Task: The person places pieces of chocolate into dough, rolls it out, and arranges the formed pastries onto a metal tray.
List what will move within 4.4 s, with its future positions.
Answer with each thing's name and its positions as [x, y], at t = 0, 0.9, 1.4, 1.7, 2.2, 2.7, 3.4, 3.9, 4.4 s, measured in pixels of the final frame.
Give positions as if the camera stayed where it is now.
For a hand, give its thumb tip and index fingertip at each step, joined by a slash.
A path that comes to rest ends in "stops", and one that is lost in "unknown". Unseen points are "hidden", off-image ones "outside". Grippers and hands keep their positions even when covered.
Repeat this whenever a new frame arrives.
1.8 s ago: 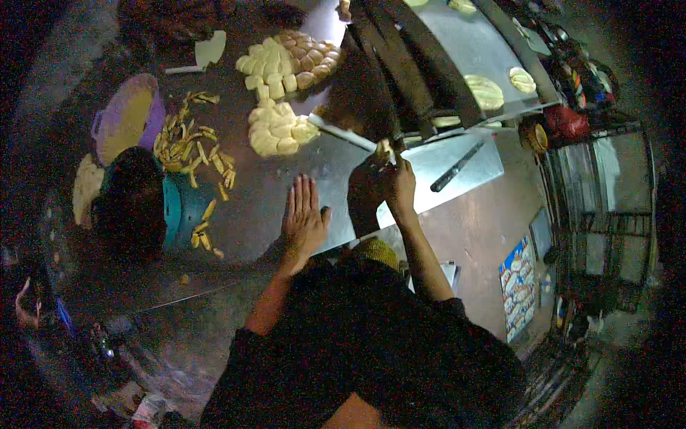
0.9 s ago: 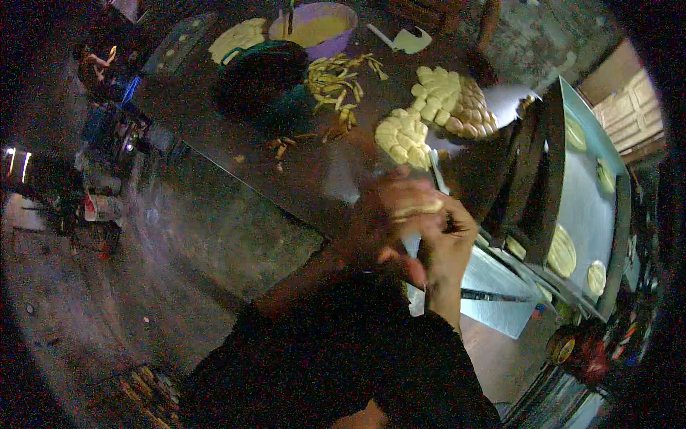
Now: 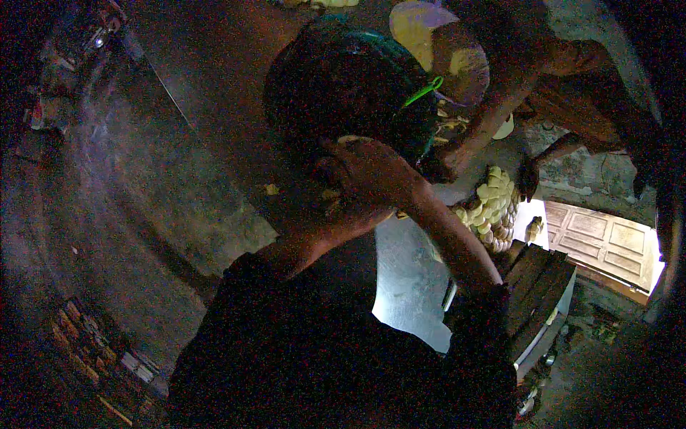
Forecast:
white rolling pin: [450, 295] [450, 295] [450, 295] [450, 295] [450, 295] [450, 295] [450, 295] [425, 289] [413, 271]
piece of pale dough: [348, 140] [450, 413] [454, 417] [464, 422] [448, 346] [396, 300] [404, 294] [408, 302] [408, 302]
yellow banana strip: [332, 199] [424, 371] [441, 391] [449, 395] hidden hidden hidden hidden hidden
left hand: [405, 189]/[400, 176] [398, 354]/[425, 334] [443, 384]/[447, 375] [446, 397]/[448, 385] [424, 337]/[432, 323] [394, 293]/[389, 277] [396, 261]/[392, 226] [394, 263]/[384, 236] [402, 250]/[400, 237]
right hand: [328, 175]/[319, 149] [457, 373]/[454, 353] [444, 401]/[453, 392] [448, 409]/[464, 394] [426, 346]/[433, 333] [393, 303]/[399, 303] [411, 287]/[429, 290] [416, 301]/[424, 291] [437, 246]/[461, 238]

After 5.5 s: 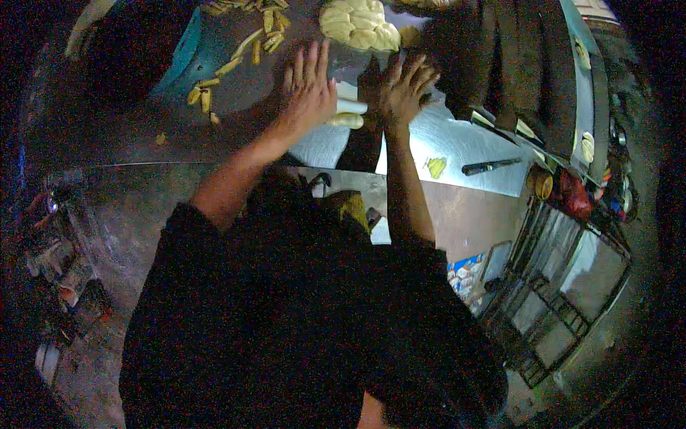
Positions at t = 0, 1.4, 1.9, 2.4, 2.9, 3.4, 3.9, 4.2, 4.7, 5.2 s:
white rolling pin: [349, 106] [356, 115] [354, 136] [362, 88] [371, 67] [421, 51] stops
piece of pale dough: [346, 116] [346, 116] [346, 116] [346, 116] [346, 116] [346, 120] [357, 124] [346, 56] [332, 76] [233, 123]
left hand: [332, 83]/[324, 53] [340, 95]/[333, 83] [329, 128]/[320, 101] [344, 56]/[329, 46] [326, 97]/[315, 87] [321, 159]/[324, 138] [335, 144]/[335, 117] [337, 63]/[338, 35] [329, 80]/[334, 65] [196, 121]/[201, 114]
right hand: [392, 69]/[418, 58] [397, 94]/[420, 79] [385, 125]/[402, 103] [401, 69]/[419, 55] [398, 84]/[397, 77] [338, 153]/[346, 133] [337, 176]/[343, 144] [354, 50]/[380, 29] [349, 92]/[341, 71] [276, 177]/[274, 155]

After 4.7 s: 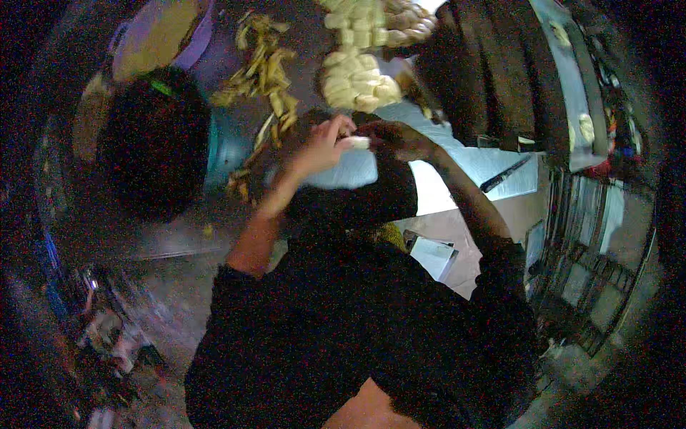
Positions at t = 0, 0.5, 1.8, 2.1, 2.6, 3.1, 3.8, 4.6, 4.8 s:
piece of pale dough: [356, 143] [275, 210] stops
piece of pale dough: hidden hidden [391, 46] [392, 42] [438, 264] [345, 227] [149, 194] [426, 319] [494, 334]
yellow banana strip: hidden hidden hidden hidden hidden hidden [240, 159] [400, 292] [473, 312]
left hand: [352, 143]/[353, 128] [248, 204]/[250, 196] [407, 186]/[407, 152] [344, 160]/[333, 138] [448, 262]/[438, 240] [338, 172]/[293, 145] [253, 180]/[244, 172] [329, 285]/[390, 260] [447, 306]/[468, 283]
right hand: [373, 153]/[361, 134] [329, 236]/[323, 219] [403, 58]/[396, 40] [397, 44]/[391, 35] [409, 223]/[400, 204] [367, 193]/[340, 137] [166, 165]/[163, 159] [433, 267]/[411, 254] [496, 315]/[489, 294]

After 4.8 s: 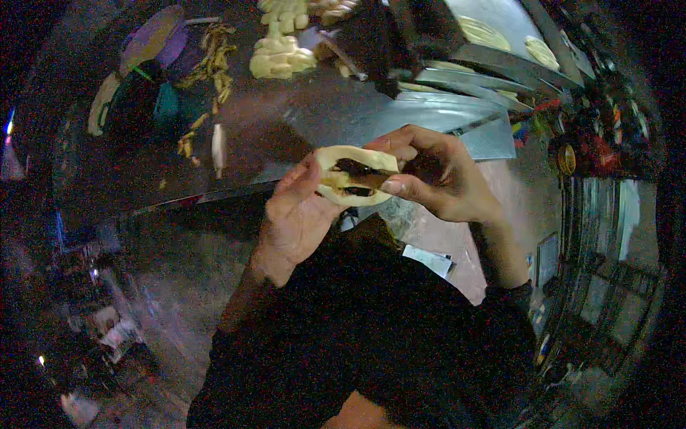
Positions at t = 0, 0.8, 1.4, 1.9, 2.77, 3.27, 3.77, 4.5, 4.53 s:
white rolling pin: [341, 56] [341, 56] [341, 56] [341, 56] [308, 75] [291, 110] [321, 121] [314, 136] [313, 138]
piece of pale dough: [355, 175] [261, 87] [306, 145] [299, 127] stops
left hand: [305, 156]/[348, 151] [284, 115]/[285, 93] [310, 150]/[300, 150] [303, 122]/[273, 105] [268, 120]/[251, 115] [282, 103]/[270, 95] [312, 108]/[304, 94] [294, 124]/[281, 103] [294, 127]/[282, 107]
right hand: [386, 182]/[369, 154] [287, 118]/[290, 78] [331, 152]/[340, 148] [319, 128]/[340, 105] [337, 97]/[337, 88] [306, 73]/[320, 48] [352, 110]/[363, 94] [344, 112]/[357, 89] [344, 116]/[356, 93]

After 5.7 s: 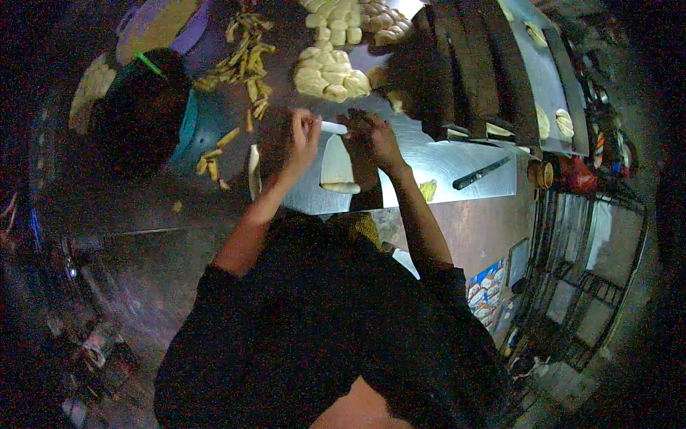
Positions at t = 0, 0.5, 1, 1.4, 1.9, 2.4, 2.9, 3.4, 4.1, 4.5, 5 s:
white rolling pin: [334, 128] [395, 112] stops
piece of pale dough: [340, 166] [351, 163] [358, 147] [344, 134] [264, 166] [256, 163] [249, 174] [253, 191] stops
piece of pale dough: hidden hidden hidden hidden hidden hidden hidden hidden [373, 45] [417, 142] [401, 222]
left hand: [316, 121]/[311, 119] [331, 204]/[333, 190] [342, 184]/[341, 154] [337, 136]/[333, 118] [269, 189]/[251, 175] [257, 195]/[235, 193] [256, 190]/[235, 180] [329, 179]/[327, 157] [341, 170]/[337, 150] [410, 144]/[400, 130] [439, 235]/[420, 193]
right hand: [360, 127]/[357, 111] [348, 190]/[348, 174] [343, 177]/[352, 145] [369, 135]/[371, 115] [294, 141]/[282, 132] [302, 128]/[287, 122] [412, 215]/[421, 188] [341, 193]/[334, 162] [368, 50]/[373, 44] [412, 152]/[413, 126] [408, 218]/[414, 138]

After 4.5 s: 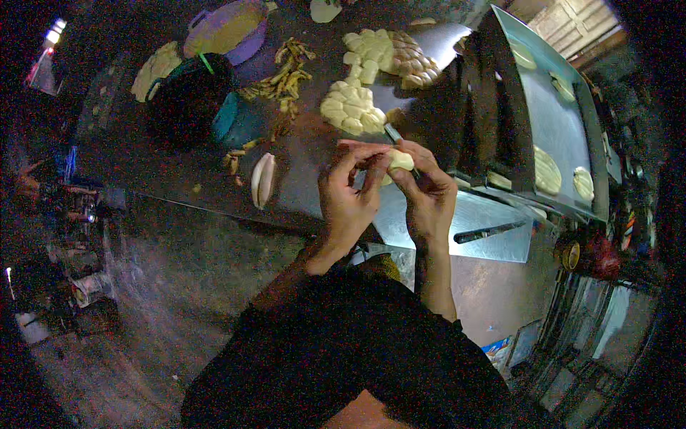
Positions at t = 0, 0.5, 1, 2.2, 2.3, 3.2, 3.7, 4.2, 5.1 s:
piece of pale dough: [397, 163] [353, 223] [337, 109] [234, 159] [266, 185] [456, 341] [395, 293] [324, 185] [347, 215]
yellow banana strip: hidden hidden hidden [196, 159] [233, 186] [462, 341] [402, 298] hidden hidden
left hand: [386, 161]/[381, 149] [386, 243]/[376, 199] [304, 94]/[291, 86] [195, 178]/[179, 170] [226, 202]/[213, 184] [447, 330]/[460, 306] [379, 309]/[357, 267] [320, 200]/[322, 175] [344, 199]/[326, 163]
right hand: [391, 172]/[398, 150] [360, 221]/[385, 153] [336, 110]/[337, 89] [223, 103]/[222, 117] [264, 122]/[254, 135] [478, 353]/[487, 329] [408, 320]/[431, 276] [330, 207]/[329, 172] [362, 212]/[381, 198]

